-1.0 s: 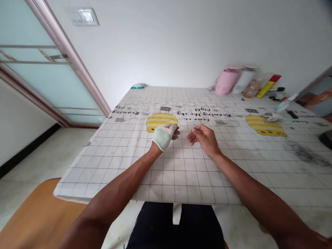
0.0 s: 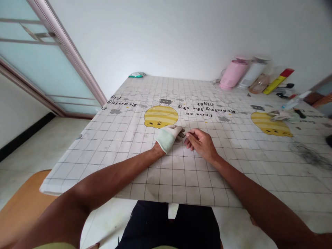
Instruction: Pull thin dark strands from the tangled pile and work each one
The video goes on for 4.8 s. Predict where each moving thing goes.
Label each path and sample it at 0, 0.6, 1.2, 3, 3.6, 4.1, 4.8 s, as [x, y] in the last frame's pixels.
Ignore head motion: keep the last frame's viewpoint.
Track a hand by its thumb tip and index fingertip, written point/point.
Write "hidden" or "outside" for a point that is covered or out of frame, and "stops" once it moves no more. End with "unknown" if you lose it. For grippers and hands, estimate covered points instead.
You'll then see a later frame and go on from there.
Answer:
thin dark strand: [185, 134] [189, 135] [190, 130] [192, 132] [192, 133] [191, 129] [192, 134]
left hand: [182, 128]/[185, 132] [188, 132]/[188, 139] [189, 127]/[188, 138] [188, 137]/[192, 137] [187, 138]/[191, 135] [185, 135]/[189, 132] [188, 135]/[192, 134]
right hand: [186, 133]/[186, 137] [190, 131]/[191, 140] [196, 130]/[191, 130] [196, 132]/[195, 133] [198, 133]/[194, 134] [201, 127]/[195, 131] [196, 133]/[192, 136]

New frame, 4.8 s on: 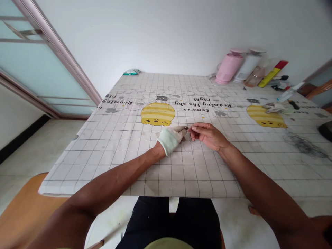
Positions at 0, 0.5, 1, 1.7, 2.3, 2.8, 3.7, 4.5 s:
left hand: [185, 130]/[189, 130] [186, 132]/[190, 129] [187, 133]/[191, 132] [187, 131]/[189, 136] [185, 132]/[183, 140] unknown
right hand: [193, 128]/[189, 131] [193, 129]/[188, 131] [193, 130]/[191, 133] [198, 122]/[193, 128] [189, 134]/[185, 130] [189, 135]/[185, 136] [191, 132]/[190, 137] [193, 131]/[190, 135]

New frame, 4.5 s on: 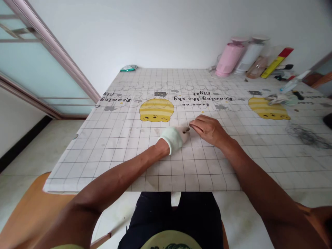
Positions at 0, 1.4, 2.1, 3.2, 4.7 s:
thin dark strand: [189, 126] [186, 126] [189, 124] [183, 132] [190, 121]
left hand: [187, 133]/[191, 134] [185, 127]/[188, 132] [181, 123]/[183, 126] [184, 123]/[183, 128] [177, 116]/[178, 126]
right hand: [193, 126]/[190, 130] [188, 121]/[189, 124] [190, 123]/[192, 126] [181, 134]/[188, 139] [193, 123]/[192, 128]

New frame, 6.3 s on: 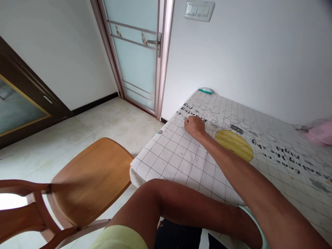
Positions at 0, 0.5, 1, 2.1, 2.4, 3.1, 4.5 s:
right hand: [188, 121]/[188, 125] [184, 120]/[186, 124] [262, 162]/[271, 173] outside outside outside outside

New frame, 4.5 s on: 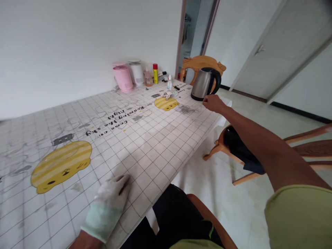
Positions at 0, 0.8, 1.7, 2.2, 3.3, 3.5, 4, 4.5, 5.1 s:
thin dark strand: [201, 103] [179, 103] [85, 155] [90, 156] [103, 153] [102, 153] [104, 156] [101, 155] [99, 152]
left hand: [128, 181]/[131, 177] [125, 180]/[129, 174] [66, 157]/[78, 155] [81, 159]/[90, 156] [103, 166]/[105, 154] [104, 165]/[105, 154] [102, 167]/[108, 157] [94, 163]/[99, 153] [96, 164]/[101, 154]
right hand: [204, 104]/[205, 105] [177, 103]/[182, 105] [88, 150]/[95, 153] [90, 157]/[94, 155] [104, 152]/[110, 156] [103, 153]/[108, 156] [106, 156]/[109, 161] [105, 156]/[97, 151] [107, 152]/[98, 154]

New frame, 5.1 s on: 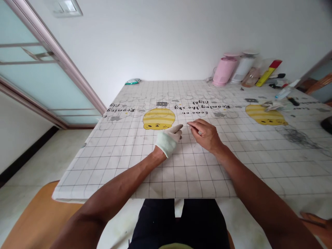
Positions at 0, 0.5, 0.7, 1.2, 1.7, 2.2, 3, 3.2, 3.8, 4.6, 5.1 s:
thin dark strand: [186, 124] [183, 126] [184, 127] [186, 124] [184, 127] [186, 125] [190, 126] [193, 125] [187, 128] [187, 128] [186, 132]
left hand: [179, 131]/[183, 126] [180, 129]/[183, 128] [179, 130]/[184, 130] [179, 129]/[184, 127] [182, 130]/[186, 130] [182, 130]/[186, 128] [189, 131]/[190, 138] [195, 139]/[192, 145] [188, 136]/[190, 140] [181, 131]/[184, 135] [183, 133]/[184, 138]
right hand: [192, 127]/[185, 125] [190, 129]/[182, 127] [191, 130]/[183, 129] [193, 125]/[188, 124] [185, 127]/[184, 129] [188, 124]/[186, 125] [193, 121]/[192, 123] [195, 120]/[193, 122] [194, 119]/[188, 125] [190, 127]/[190, 128] [189, 131]/[189, 132]

